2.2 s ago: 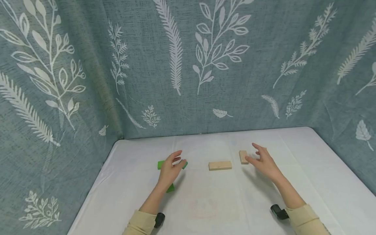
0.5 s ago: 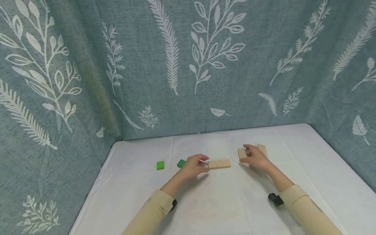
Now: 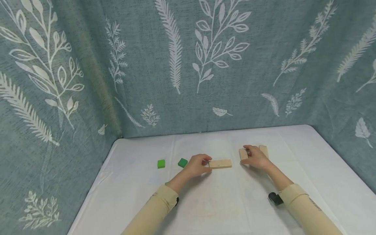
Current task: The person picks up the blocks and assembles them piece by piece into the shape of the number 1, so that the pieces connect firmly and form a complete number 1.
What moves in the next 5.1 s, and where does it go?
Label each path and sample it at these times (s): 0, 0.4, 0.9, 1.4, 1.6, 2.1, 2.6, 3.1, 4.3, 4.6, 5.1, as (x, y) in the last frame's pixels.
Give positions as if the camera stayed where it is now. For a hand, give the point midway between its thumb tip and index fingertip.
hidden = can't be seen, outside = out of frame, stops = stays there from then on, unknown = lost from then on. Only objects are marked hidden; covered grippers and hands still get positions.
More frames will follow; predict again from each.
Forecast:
long wooden block: (221, 164) (220, 164) (220, 164) (220, 164) (220, 164) (218, 167) (218, 171) (218, 180) (219, 205) (221, 211) (221, 214)
left hand: (204, 163) (204, 163) (204, 163) (205, 164) (204, 165) (203, 166) (202, 172) (201, 180) (201, 204) (203, 209) (203, 213)

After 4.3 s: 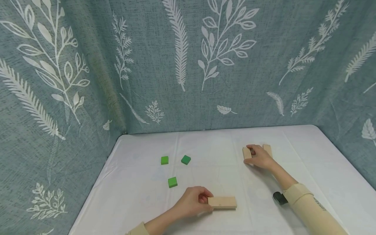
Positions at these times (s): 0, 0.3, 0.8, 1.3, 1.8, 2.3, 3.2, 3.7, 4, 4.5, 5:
long wooden block: (222, 202) (224, 209) (224, 212) stops
short wooden block: (247, 154) (247, 154) (247, 154) (247, 154) (247, 154) (247, 154) (246, 155) (243, 157) (241, 159) (236, 163) (231, 170)
left hand: (204, 201) (206, 206) (206, 210) stops
right hand: (236, 152) (237, 152) (236, 152) (237, 153) (238, 152) (238, 153) (237, 154) (235, 157) (233, 158) (228, 163) (223, 169)

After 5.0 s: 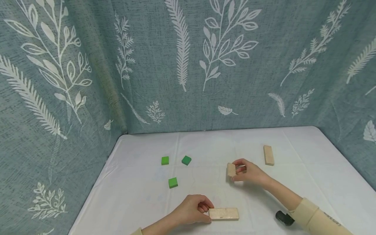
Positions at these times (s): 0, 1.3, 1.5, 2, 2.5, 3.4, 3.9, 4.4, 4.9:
short wooden block: (231, 170) (223, 189) (222, 192) (222, 196) stops
right hand: (224, 169) (215, 188) (215, 190) (214, 194) stops

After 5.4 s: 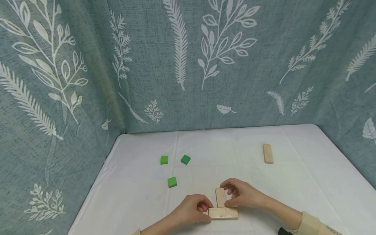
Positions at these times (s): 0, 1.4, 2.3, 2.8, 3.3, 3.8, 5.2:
right hand: (214, 191) (224, 179) (235, 169) (240, 164) (247, 159) (255, 153) (259, 150)

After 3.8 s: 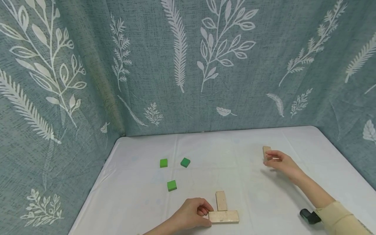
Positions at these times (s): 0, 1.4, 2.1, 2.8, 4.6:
long wooden block: (267, 154) (267, 154) (268, 156) (269, 155) (254, 159)
right hand: (255, 155) (259, 152) (257, 154) (258, 154) (244, 156)

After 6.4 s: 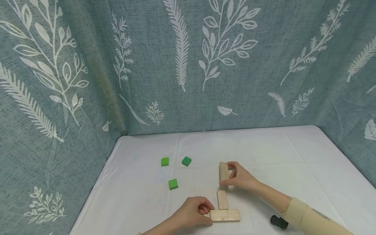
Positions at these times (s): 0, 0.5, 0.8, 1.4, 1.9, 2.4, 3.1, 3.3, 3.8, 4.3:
right hand: (216, 170) (212, 172) (211, 174) (211, 174) (211, 172) (211, 172) (212, 172) (213, 172) (213, 170) (209, 168)

